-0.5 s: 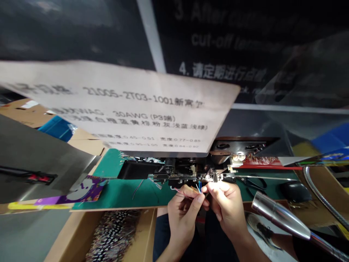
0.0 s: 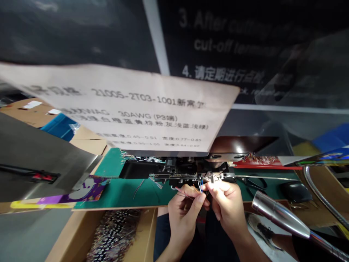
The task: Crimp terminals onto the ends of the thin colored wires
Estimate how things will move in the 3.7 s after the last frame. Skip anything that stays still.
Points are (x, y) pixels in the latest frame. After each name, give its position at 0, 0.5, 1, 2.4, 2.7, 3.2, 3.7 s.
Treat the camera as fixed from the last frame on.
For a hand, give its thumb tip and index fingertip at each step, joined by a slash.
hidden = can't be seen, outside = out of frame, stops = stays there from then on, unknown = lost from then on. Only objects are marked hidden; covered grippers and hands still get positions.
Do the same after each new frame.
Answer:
right hand: (208, 181)/(199, 193) (208, 182)/(201, 198) (207, 182)/(201, 199) (207, 182)/(200, 196) (209, 181)/(201, 195) (205, 186)/(202, 205) (207, 182)/(202, 199)

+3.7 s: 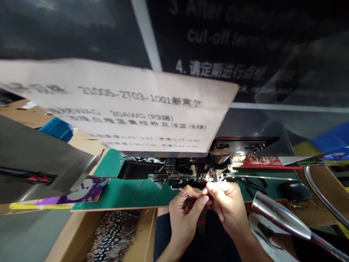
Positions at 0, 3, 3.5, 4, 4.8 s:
colored wire bundle with black sleeve: hidden (143, 174) (166, 200) (202, 240) (209, 241)
left hand: (206, 194)/(203, 200) (141, 179)/(145, 176) unknown

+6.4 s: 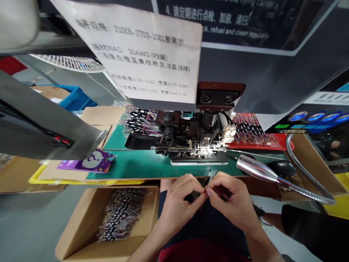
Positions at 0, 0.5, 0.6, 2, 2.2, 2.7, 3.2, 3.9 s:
colored wire bundle with black sleeve: (207, 191) (207, 191) (207, 191) (206, 204) (206, 202) (203, 186) (201, 180) (200, 176)
left hand: (207, 189)/(203, 198) (210, 194)/(203, 199) (210, 193)/(203, 199) (211, 197)/(203, 200) (209, 193)/(203, 197) (206, 176)/(201, 181) (202, 165)/(198, 174) (198, 163)/(197, 169)
right hand: (208, 190)/(207, 194) (208, 182)/(206, 188) (209, 178)/(207, 185) (207, 179)/(203, 185) (205, 177)/(201, 183) (205, 173)/(198, 172) (202, 163)/(195, 164) (203, 153)/(197, 168)

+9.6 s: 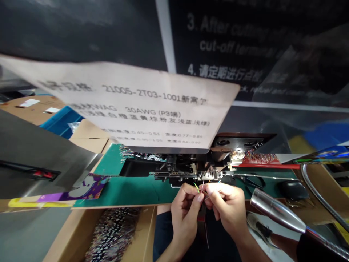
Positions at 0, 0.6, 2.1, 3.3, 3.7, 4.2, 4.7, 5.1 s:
right hand: (206, 185)/(199, 192) (207, 178)/(200, 192) (204, 193)/(198, 195) (207, 185)/(202, 195) (208, 195)/(199, 187) (207, 185)/(200, 199) (207, 179)/(198, 193) (204, 183)/(201, 201)

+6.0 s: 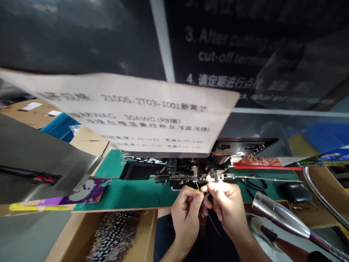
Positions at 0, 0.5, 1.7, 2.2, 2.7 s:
colored wire bundle with black sleeve: (204, 205) (205, 208) (207, 208) (209, 240) (213, 258)
left hand: (199, 190)/(199, 201) (202, 194)/(201, 206) (204, 193)/(200, 201) (202, 229)/(203, 236) (205, 246)/(202, 249)
right hand: (209, 182)/(200, 195) (206, 189)/(199, 196) (207, 185)/(199, 191) (207, 215)/(196, 239) (212, 231)/(192, 235)

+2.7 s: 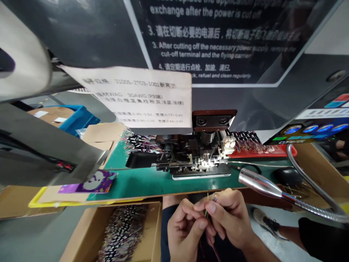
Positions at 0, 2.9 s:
left hand: (201, 218)/(200, 223) (147, 179)/(154, 177)

